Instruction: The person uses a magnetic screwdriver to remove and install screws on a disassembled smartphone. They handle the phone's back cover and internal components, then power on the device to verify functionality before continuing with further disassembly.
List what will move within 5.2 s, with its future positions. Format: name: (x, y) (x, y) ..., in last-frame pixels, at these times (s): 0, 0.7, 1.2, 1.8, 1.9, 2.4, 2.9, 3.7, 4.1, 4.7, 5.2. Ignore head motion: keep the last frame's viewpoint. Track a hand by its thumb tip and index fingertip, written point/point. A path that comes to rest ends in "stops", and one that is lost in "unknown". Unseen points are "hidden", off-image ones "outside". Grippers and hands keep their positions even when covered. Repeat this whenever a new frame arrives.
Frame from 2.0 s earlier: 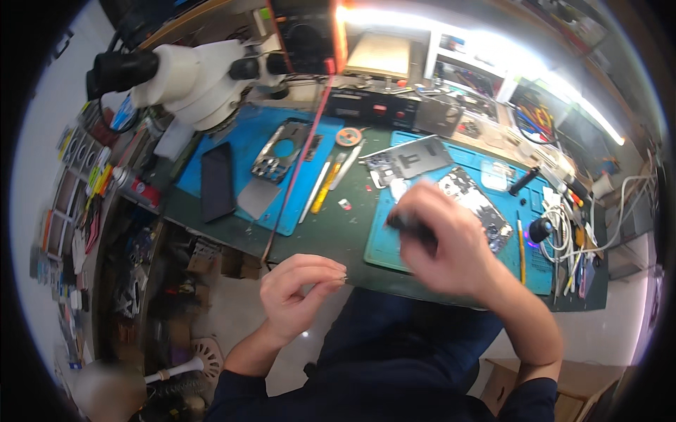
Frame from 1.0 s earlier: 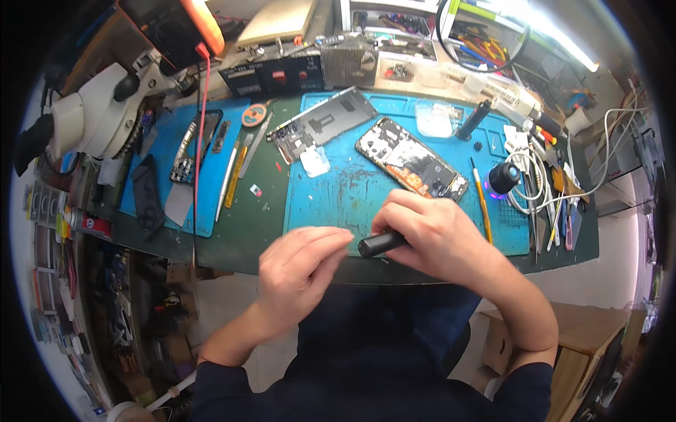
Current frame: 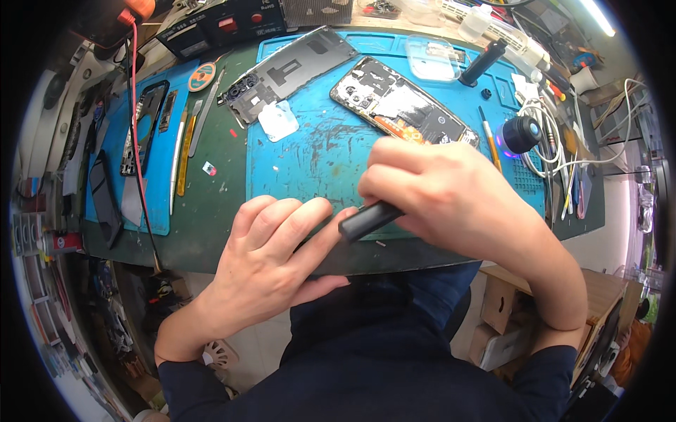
black pen-shaped electric tool: (374, 217) (523, 103) (510, 94) (509, 180) (506, 180) (507, 150) (488, 140) (491, 168) (475, 195) (476, 210) (469, 200)
left hand: (336, 282)/(330, 227) (335, 281)/(350, 214) (339, 281)/(351, 216) (342, 281)/(351, 216) (342, 281)/(351, 216) (341, 279)/(351, 213) (340, 277)/(350, 210) (341, 278)/(354, 216) stops
right hand: (397, 203)/(388, 192) (555, 93)/(460, 46) (536, 102)/(449, 49) (529, 160)/(447, 185) (542, 175)/(446, 184) (469, 160)/(438, 135) (472, 147)/(433, 128) (407, 191)/(413, 151) (394, 204)/(397, 155) (370, 211)/(384, 196) (359, 210)/(381, 194)

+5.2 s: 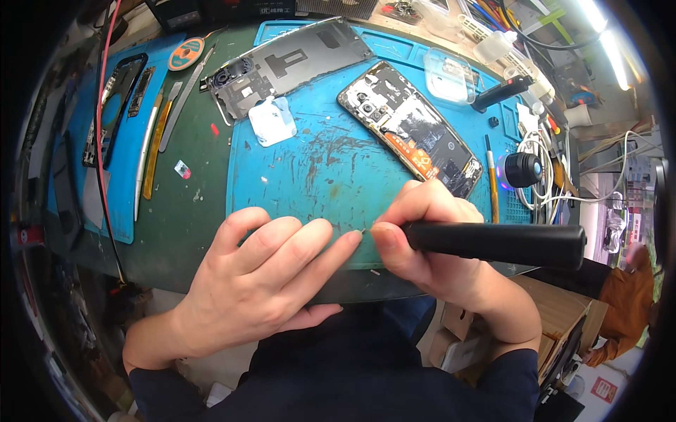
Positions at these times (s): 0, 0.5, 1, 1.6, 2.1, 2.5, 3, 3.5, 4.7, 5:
black pen-shaped electric tool: (477, 241) (479, 246) (481, 211) (470, 192) (466, 182) stops
left hand: (320, 302)/(340, 240) (330, 303)/(330, 245) (326, 299)/(335, 238) (321, 285)/(346, 232) stops
right hand: (358, 237)/(385, 222) (352, 241)/(383, 222) (354, 219)/(381, 210) (346, 211)/(378, 208) (342, 205)/(377, 207) (337, 208)/(374, 208) (339, 205)/(374, 206) (334, 209)/(371, 210) stops

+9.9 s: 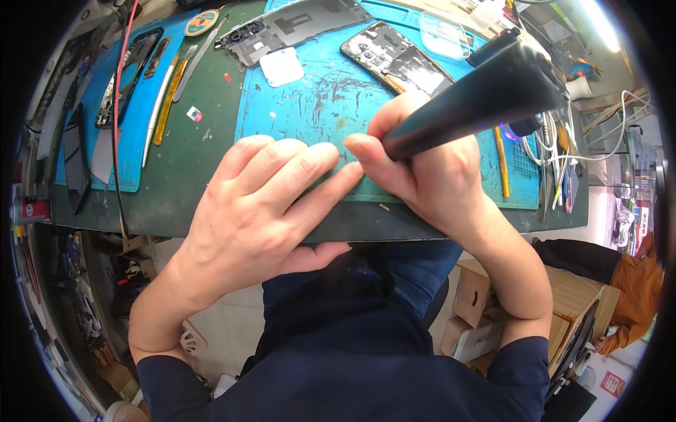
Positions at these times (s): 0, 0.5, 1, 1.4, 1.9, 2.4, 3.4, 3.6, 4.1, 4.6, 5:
black pen-shaped electric tool: (465, 110) (463, 113) (463, 111) (462, 107) (463, 114) (463, 114) (464, 113) (464, 114) (464, 115) (464, 115) (534, 127)

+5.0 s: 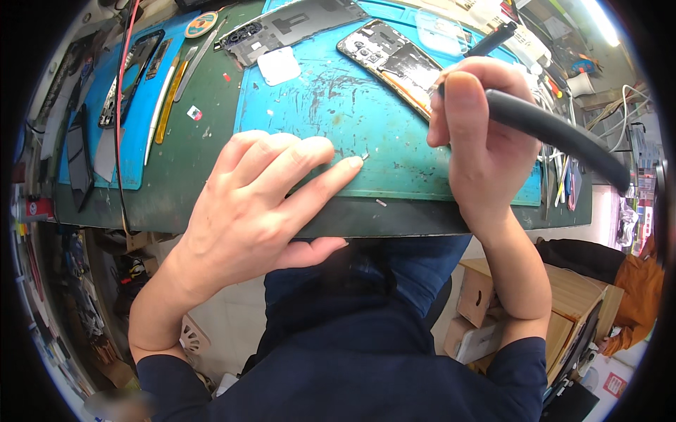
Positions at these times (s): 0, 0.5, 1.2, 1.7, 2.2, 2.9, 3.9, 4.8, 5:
black pen-shaped electric tool: (530, 119) (384, 260) (109, 167) (170, 128) (180, 120) stops
opened smartphone with exposed internals: (397, 69) (397, 69) (397, 69) (397, 69) (397, 69) (390, 91) (415, 72) (423, 72) (423, 72)
tiny metal phone part: (365, 157) hidden hidden hidden hidden hidden hidden (453, 36) (453, 25)
left hand: (331, 239)/(351, 166) (293, 227)/(264, 185) (121, 167)/(119, 134) (162, 137)/(178, 107) (166, 134)/(194, 100) (351, 102)/(377, 52) (367, 84)/(373, 64) (378, 86)/(383, 67) (381, 86)/(383, 68)
right hand: (440, 83)/(441, 67) (305, 203)/(315, 173) (362, 133)/(361, 96) (364, 173)/(359, 162) (351, 164)/(349, 147) (457, 76)/(450, 47) (436, 42)/(432, 17) (468, 37)/(445, 25) (470, 34)/(452, 22)

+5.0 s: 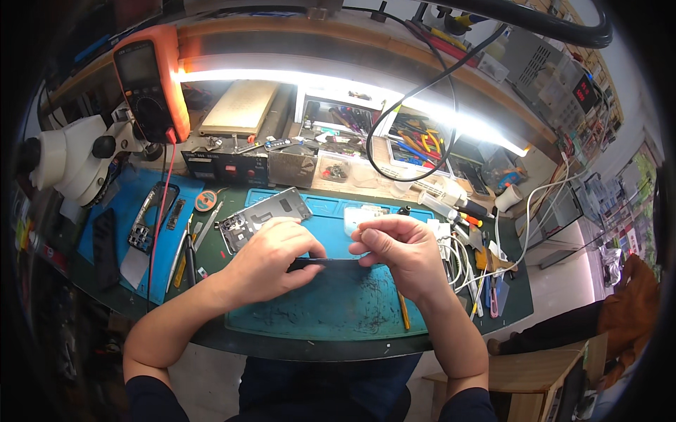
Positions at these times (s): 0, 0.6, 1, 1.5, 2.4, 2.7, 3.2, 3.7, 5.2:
left hand: (315, 270)/(316, 259) (318, 267)/(319, 253) (319, 266)/(320, 251) (321, 263)/(319, 249) (318, 260)/(322, 247) (315, 260)/(324, 245) (311, 261)/(319, 247) (311, 260)/(320, 247) (305, 251)/(317, 239)
right hand: (365, 236)/(357, 225) (343, 253)/(337, 247) (339, 256)/(328, 242) (338, 255)/(316, 219) (345, 257)/(338, 244) (343, 256)/(339, 246) (352, 262)/(341, 243) (345, 262)/(340, 245) (338, 257)/(337, 238)

